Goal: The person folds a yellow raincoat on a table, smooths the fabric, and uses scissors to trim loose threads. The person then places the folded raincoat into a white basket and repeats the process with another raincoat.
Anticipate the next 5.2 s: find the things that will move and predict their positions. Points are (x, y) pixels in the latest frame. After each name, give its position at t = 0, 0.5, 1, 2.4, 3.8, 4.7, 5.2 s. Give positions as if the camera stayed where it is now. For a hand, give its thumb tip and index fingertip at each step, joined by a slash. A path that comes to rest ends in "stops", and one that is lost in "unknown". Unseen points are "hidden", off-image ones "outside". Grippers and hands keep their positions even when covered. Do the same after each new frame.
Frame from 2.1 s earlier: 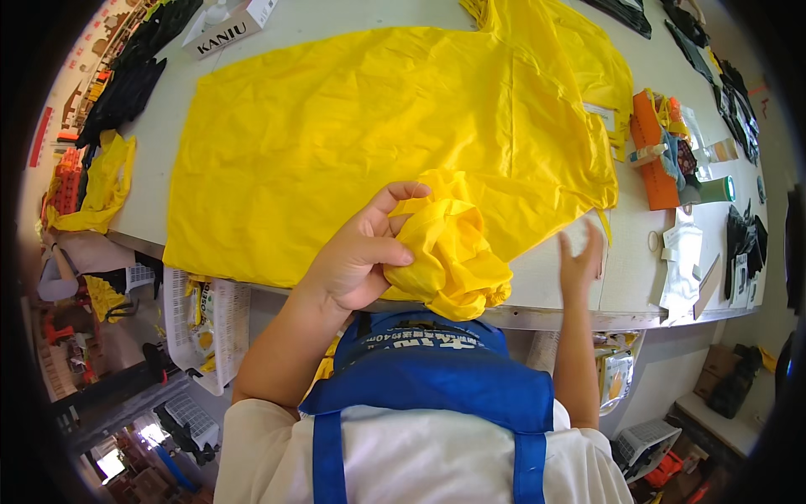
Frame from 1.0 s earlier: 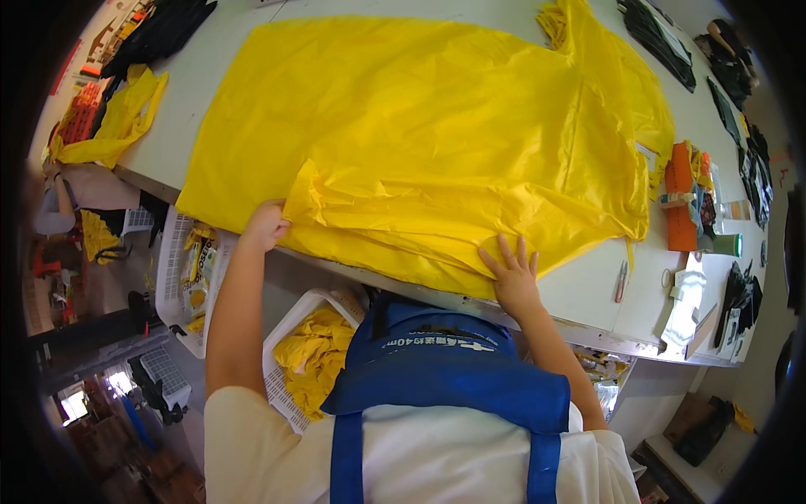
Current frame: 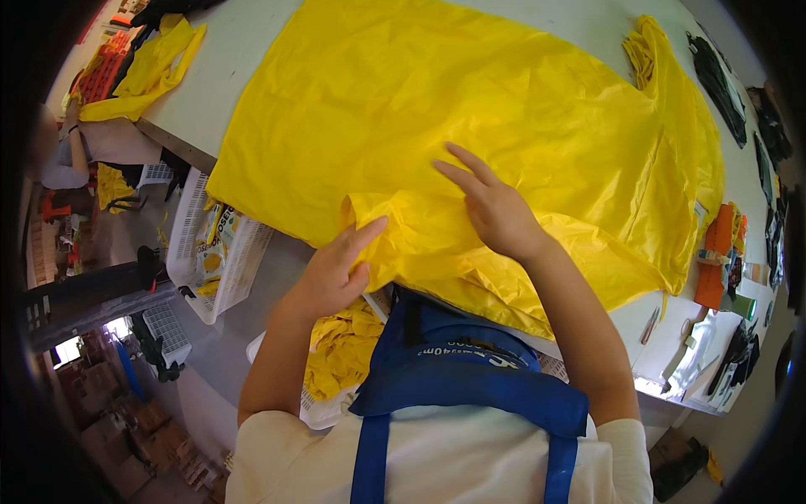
yellow raincoat: (466, 151) (445, 153) (447, 152) (463, 164) (439, 168) (557, 163) (565, 152)
left hand: (362, 268)/(379, 216) (351, 305)/(373, 275) (346, 259)/(354, 216) (245, 118)/(235, 113) (336, 126)/(332, 100) (630, 177)/(636, 157) (606, 213)/(609, 207)
right hand: (476, 204)/(444, 170) (504, 156)/(502, 152) (568, 162)/(566, 158) (663, 292)/(663, 284) (603, 261)/(612, 239) (678, 95)/(687, 100) (603, 172)/(607, 148)

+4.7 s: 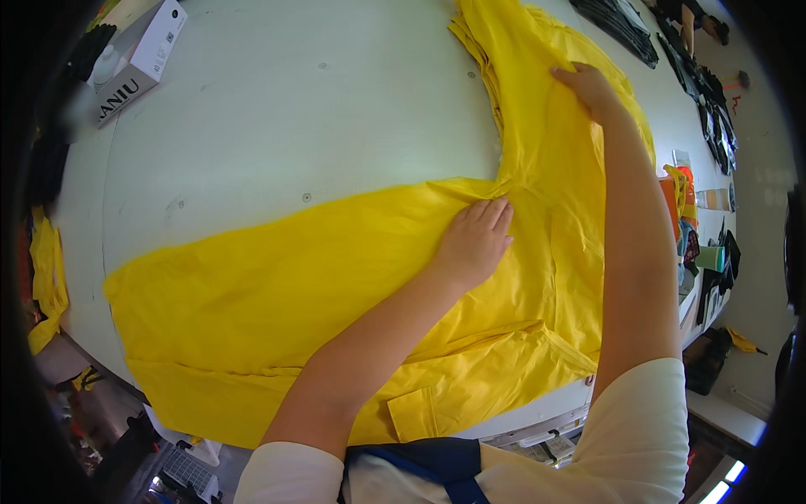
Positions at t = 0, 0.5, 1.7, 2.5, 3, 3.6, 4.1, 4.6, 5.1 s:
yellow raincoat: (403, 271) (392, 291) (388, 322) (300, 417) (328, 445) (306, 440) (304, 491) (307, 487) (331, 500)
left hand: (509, 249)/(514, 213) (487, 312)/(493, 292) (240, 241)/(202, 215) (375, 455)/(370, 442) (384, 491)/(387, 473) (339, 486)/(333, 478) outside outside outside
right hand: (562, 69)/(577, 64) (448, 314)/(447, 274) (500, 298)/(506, 258) (412, 470)/(413, 439) (441, 437)/(449, 419) (417, 444)/(428, 433) (447, 497)/outside (457, 499)/(448, 498) (480, 495)/outside

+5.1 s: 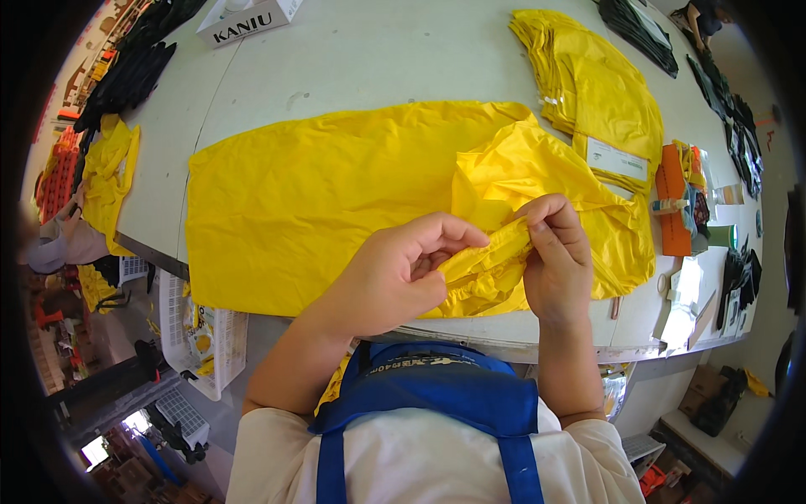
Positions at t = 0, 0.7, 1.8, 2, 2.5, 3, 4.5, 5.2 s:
yellow raincoat: (416, 189) (440, 193) (459, 187) (463, 192) (471, 199) (470, 200) (461, 204) (467, 214)
small thread scissors: (616, 306) (616, 306) (619, 299) (626, 291) (540, 293) (551, 273) (595, 324) (592, 295)
left hand: (441, 284)/(476, 245) (456, 308)/(493, 249) (460, 296)/(481, 241) (464, 303)/(485, 248) (479, 308)/(494, 252) (475, 305)/(488, 248) (482, 304)/(503, 255) (508, 307)/(518, 299)
right hand: (532, 221)/(530, 215) (517, 290)/(522, 276) (618, 308)/(623, 303) (623, 307)/(626, 301) (551, 314)/(561, 281) (560, 290)/(567, 257) (547, 336)/(551, 334) (559, 302)/(557, 303)

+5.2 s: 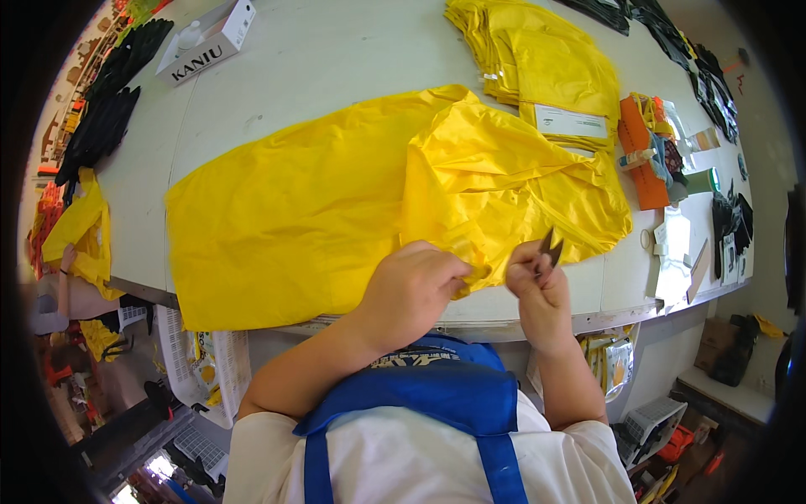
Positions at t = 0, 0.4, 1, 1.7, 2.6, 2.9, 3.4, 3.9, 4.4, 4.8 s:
yellow raincoat: (397, 195) (448, 186) (405, 184) (423, 178) (439, 174) (448, 179) (406, 193) (390, 193) (396, 198) (388, 192)
small thread scissors: (548, 255) (605, 273) (594, 268) stops
thin rubber band: (647, 238) (647, 238) (647, 238) (647, 238) (651, 228) (537, 216) (524, 224) (508, 234) (489, 245) (471, 252)
left hand: (456, 280)/(463, 270) (399, 241)/(413, 224) (492, 283)/(483, 197) (497, 253)/(482, 214) (488, 255)/(471, 207) (525, 266)/(511, 194) (487, 262)/(473, 224) (474, 281)/(480, 223) (479, 264)/(488, 239) (475, 243)/(474, 205)
right hand: (512, 268)/(511, 269) (602, 274)/(608, 274) (479, 244)/(470, 225) (534, 251)/(532, 245) (636, 233)/(639, 234) (552, 197)/(555, 192) (473, 249)/(475, 239) (555, 249)/(556, 244) (499, 266)/(489, 214) (477, 263)/(503, 228)

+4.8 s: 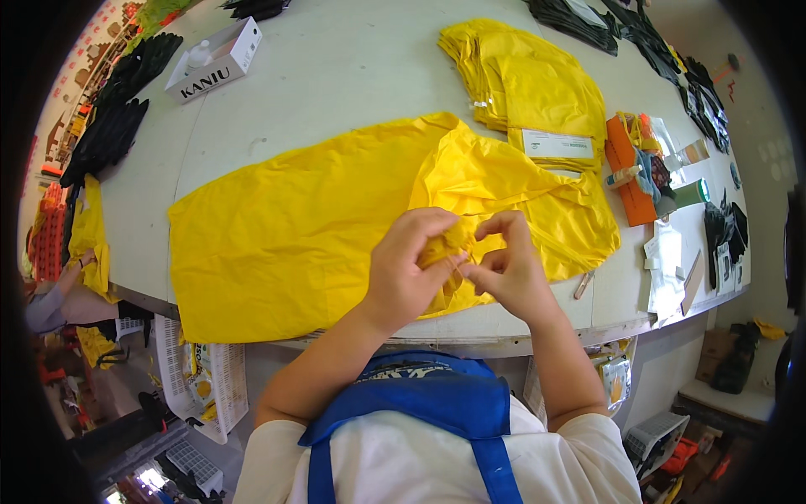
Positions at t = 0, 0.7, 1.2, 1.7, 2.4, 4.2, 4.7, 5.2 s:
yellow raincoat: (378, 212) (386, 215) (381, 217) (392, 230) (334, 240) (250, 477) outside outside
left hand: (456, 257)/(454, 222) (455, 283)/(466, 270) (458, 271)/(457, 239) (264, 236)/(265, 225) (338, 273)/(327, 254) outside outside (485, 497)/(488, 494)
right hand: (460, 276)/(484, 244) (473, 295)/(475, 226) (489, 270)/(497, 235) (514, 174)/(527, 157) (485, 239)/(469, 237) unknown

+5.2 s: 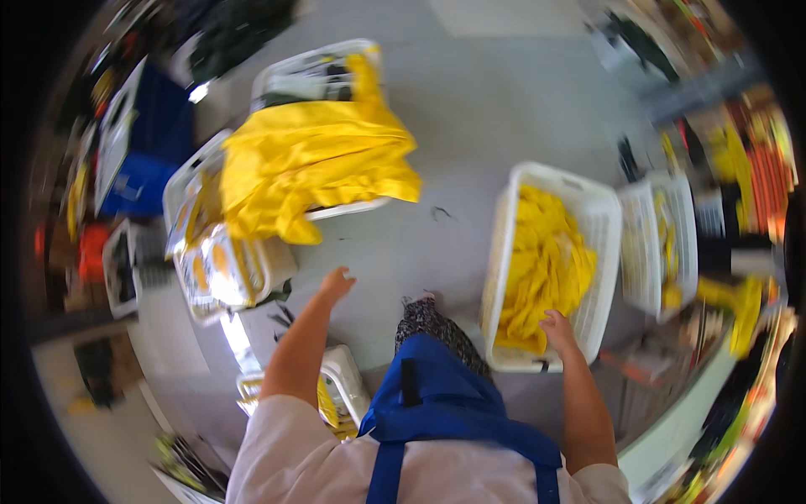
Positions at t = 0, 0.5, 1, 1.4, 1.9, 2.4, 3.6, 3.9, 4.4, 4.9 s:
yellow raincoat: (548, 287) (547, 290) (565, 321) (583, 388) (622, 477) hidden outside outside outside outside
left hand: (357, 279)/(347, 269) (519, 326)/(520, 302) (542, 365)/(539, 345) (566, 448)/(571, 446) (694, 406)/(705, 404) unknown
right hand: (538, 320)/(545, 310) (489, 415)/(500, 411) (524, 412)/(524, 410) (613, 407)/(604, 392) unknown

